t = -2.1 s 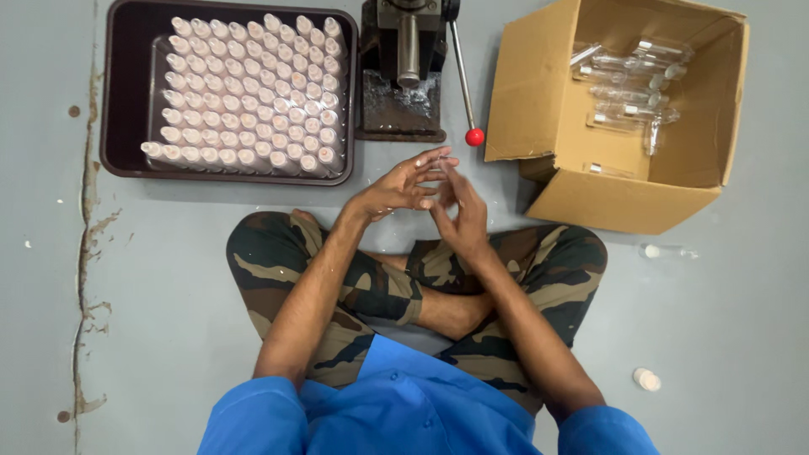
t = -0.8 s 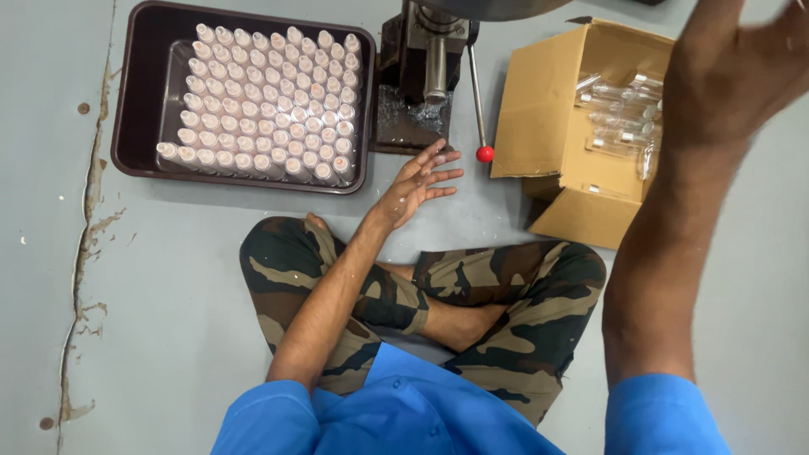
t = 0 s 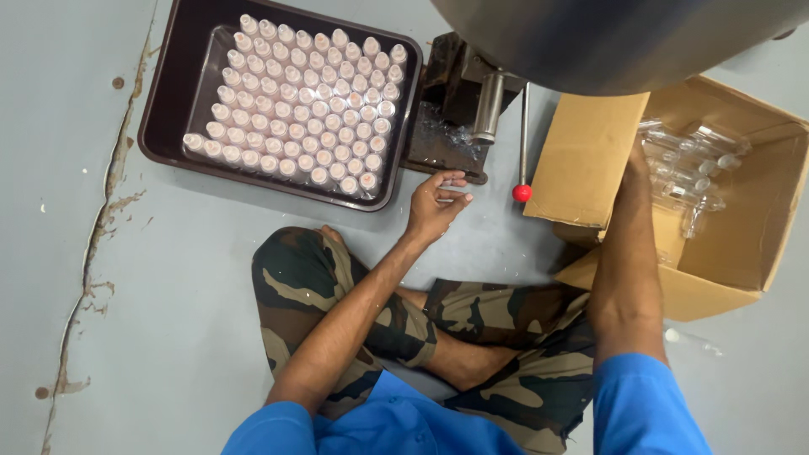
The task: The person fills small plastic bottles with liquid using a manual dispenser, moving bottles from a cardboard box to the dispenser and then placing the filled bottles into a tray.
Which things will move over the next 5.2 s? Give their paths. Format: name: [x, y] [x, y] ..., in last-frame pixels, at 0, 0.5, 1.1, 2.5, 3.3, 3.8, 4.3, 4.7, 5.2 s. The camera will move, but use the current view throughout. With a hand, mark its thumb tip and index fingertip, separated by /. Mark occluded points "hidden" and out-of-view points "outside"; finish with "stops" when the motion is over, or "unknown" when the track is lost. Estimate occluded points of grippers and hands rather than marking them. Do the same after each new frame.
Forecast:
small clear plastic bottle: hidden [693, 179] [465, 177] [464, 156] stops
metal dispenser lever with red knob: [525, 142] [525, 142] [525, 142] [528, 148] [530, 146] [526, 150] [553, 129] [525, 144] [541, 134]
left hand: [469, 198]/[462, 175] [467, 192]/[462, 176] [474, 198]/[472, 168] [474, 172]/[469, 137] [468, 173]/[459, 139] [464, 180]/[460, 140] [458, 175]/[455, 134] [456, 177]/[453, 134] [453, 180]/[452, 136]
right hand: [611, 117]/[600, 103] [681, 198]/[681, 203] [453, 252]/[466, 225] [528, 209]/[566, 192] [513, 194]/[511, 179] [519, 187]/[523, 179] [567, 174]/[552, 145] [520, 192]/[518, 176] [555, 191]/[565, 158]

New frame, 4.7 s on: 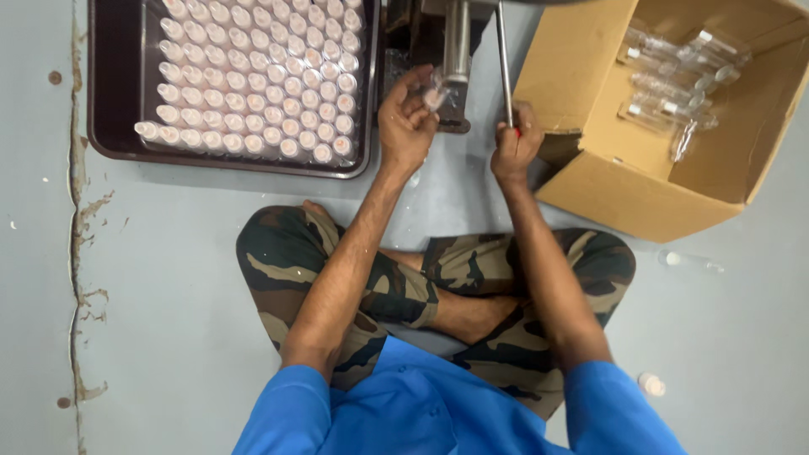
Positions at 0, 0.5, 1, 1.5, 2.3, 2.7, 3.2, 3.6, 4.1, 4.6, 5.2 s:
metal dispenser lever with red knob: [504, 70] [522, 56] [508, 67] [502, 66] [505, 65] [505, 64] [528, 41] [505, 61] [501, 60] [559, 1] [510, 57]
left hand: [434, 117]/[426, 68] [433, 121]/[425, 71] [442, 115]/[430, 69] [445, 107]/[433, 72] [446, 105]/[434, 70] [446, 102]/[436, 69] stops
right hand: [504, 125]/[501, 108] [541, 117]/[549, 79] [508, 123]/[501, 113] [503, 120]/[497, 115] [508, 122]/[501, 109] [505, 119]/[500, 112] [547, 80]/[538, 84] [500, 114]/[498, 114] [502, 112]/[506, 95] [596, 26]/outside [513, 123]/[495, 121]

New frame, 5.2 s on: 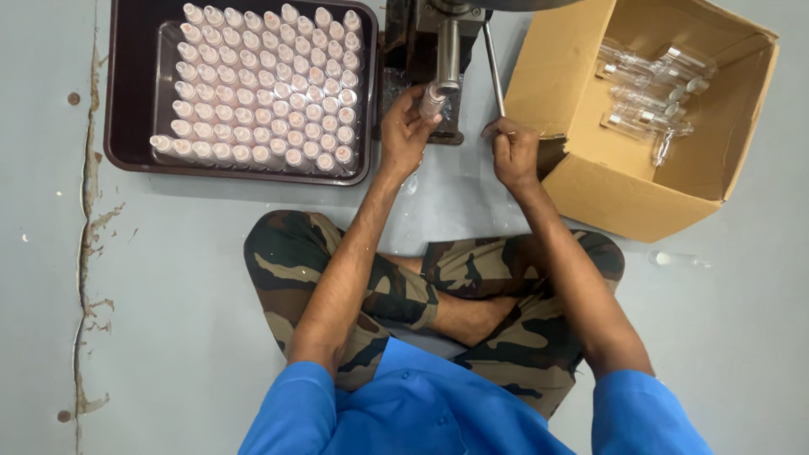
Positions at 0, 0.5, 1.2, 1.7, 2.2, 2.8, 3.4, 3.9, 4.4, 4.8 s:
small clear plastic bottle: [432, 102] [433, 102] [432, 102] [434, 103] [399, 119] [144, 102] [167, 124] [160, 121] stops
left hand: [439, 118]/[428, 88] [439, 118]/[429, 87] [438, 117]/[430, 88] [438, 118]/[431, 87] [407, 140]/[399, 105] [160, 118]/[149, 107] [153, 135]/[151, 111] [290, 158]/[282, 133] [435, 176]/[444, 159] [447, 170]/[449, 156]
right hand: [502, 136]/[486, 135] [501, 135]/[489, 135] [498, 135]/[488, 136] [496, 136]/[488, 137] [497, 217]/[510, 185] [504, 228]/[517, 204] [510, 229]/[521, 205] [519, 222]/[526, 209] [639, 128]/[652, 105] [601, 154]/[608, 128]

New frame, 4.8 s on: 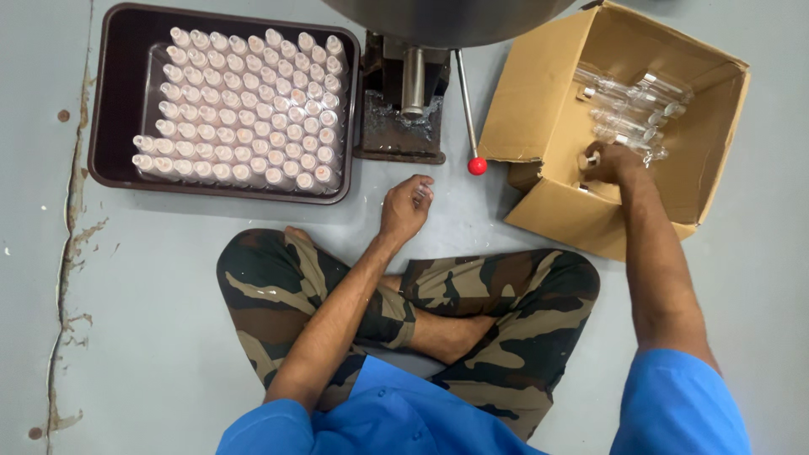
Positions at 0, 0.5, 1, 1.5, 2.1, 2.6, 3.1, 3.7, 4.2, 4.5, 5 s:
small clear plastic bottle: [594, 159] [594, 146] [407, 139] [404, 129] stops
metal dispenser lever with red knob: [466, 111] [466, 111] [466, 111] [462, 104] [468, 101] [464, 110] [473, 82] [463, 105] [485, 69] [465, 99] [461, 106]
left hand: [429, 196]/[431, 182] [426, 180]/[430, 172] [418, 154]/[411, 129] [414, 141]/[403, 113] [410, 142]/[396, 111] stops
right hand: [583, 179]/[590, 154] [557, 184]/[573, 168] [419, 214]/[422, 182] [444, 157]/[460, 112] [472, 154]/[461, 132] [463, 156]/[465, 132] [481, 136]/[485, 121] [464, 154]/[466, 140] [505, 99]/[489, 92] [464, 155]/[461, 149] [466, 151]/[465, 144]

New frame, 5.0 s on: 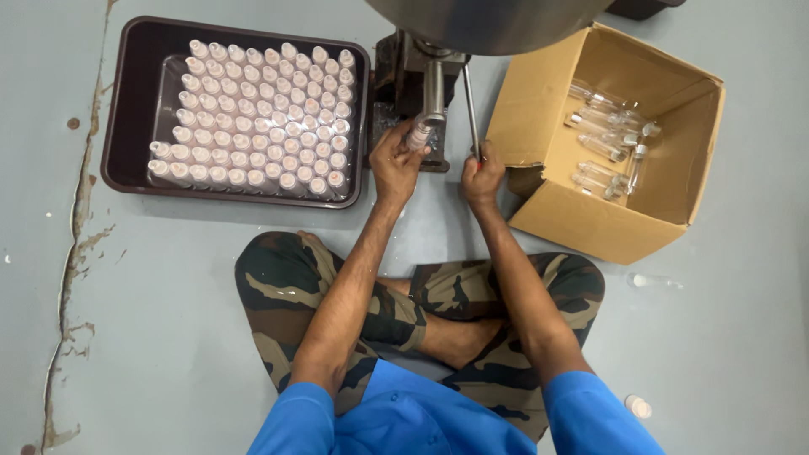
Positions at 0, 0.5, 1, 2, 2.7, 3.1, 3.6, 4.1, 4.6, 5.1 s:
metal dispenser lever with red knob: [470, 116] [470, 115] [470, 113] [470, 113] [476, 109] [480, 74] [469, 112] [469, 115] [479, 102] [476, 102]
right hand: [477, 158]/[476, 151] [473, 157]/[473, 152] [472, 156]/[472, 152] [465, 152]/[494, 124] [477, 146]/[494, 128] [499, 104]/[487, 98] [468, 166]/[455, 161] [468, 158]/[461, 157] [492, 151]/[478, 154] [478, 166]/[466, 170]

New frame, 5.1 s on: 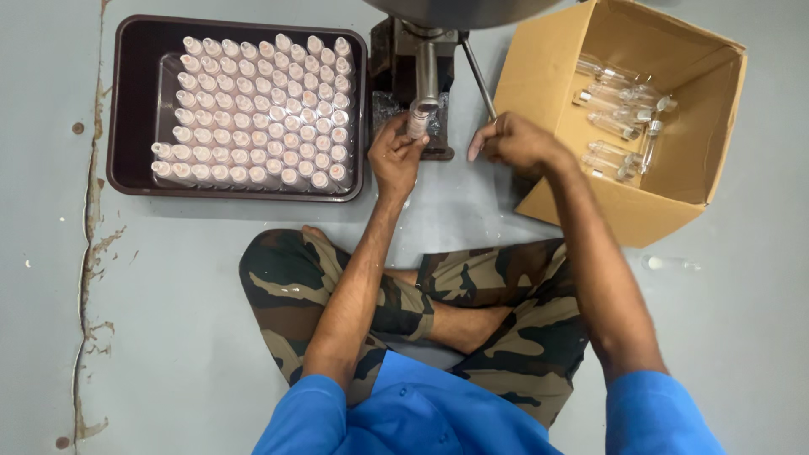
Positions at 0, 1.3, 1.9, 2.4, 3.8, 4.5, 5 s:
metal dispenser lever with red knob: [480, 85] [473, 92] [471, 93] [493, 54] [473, 95] [480, 94] [488, 72]
right hand: [482, 151]/[471, 156] [476, 146]/[464, 149] [476, 144]/[465, 146] [519, 85]/[509, 54] [478, 143]/[476, 124] [493, 147]/[494, 108] [508, 116]/[506, 86]

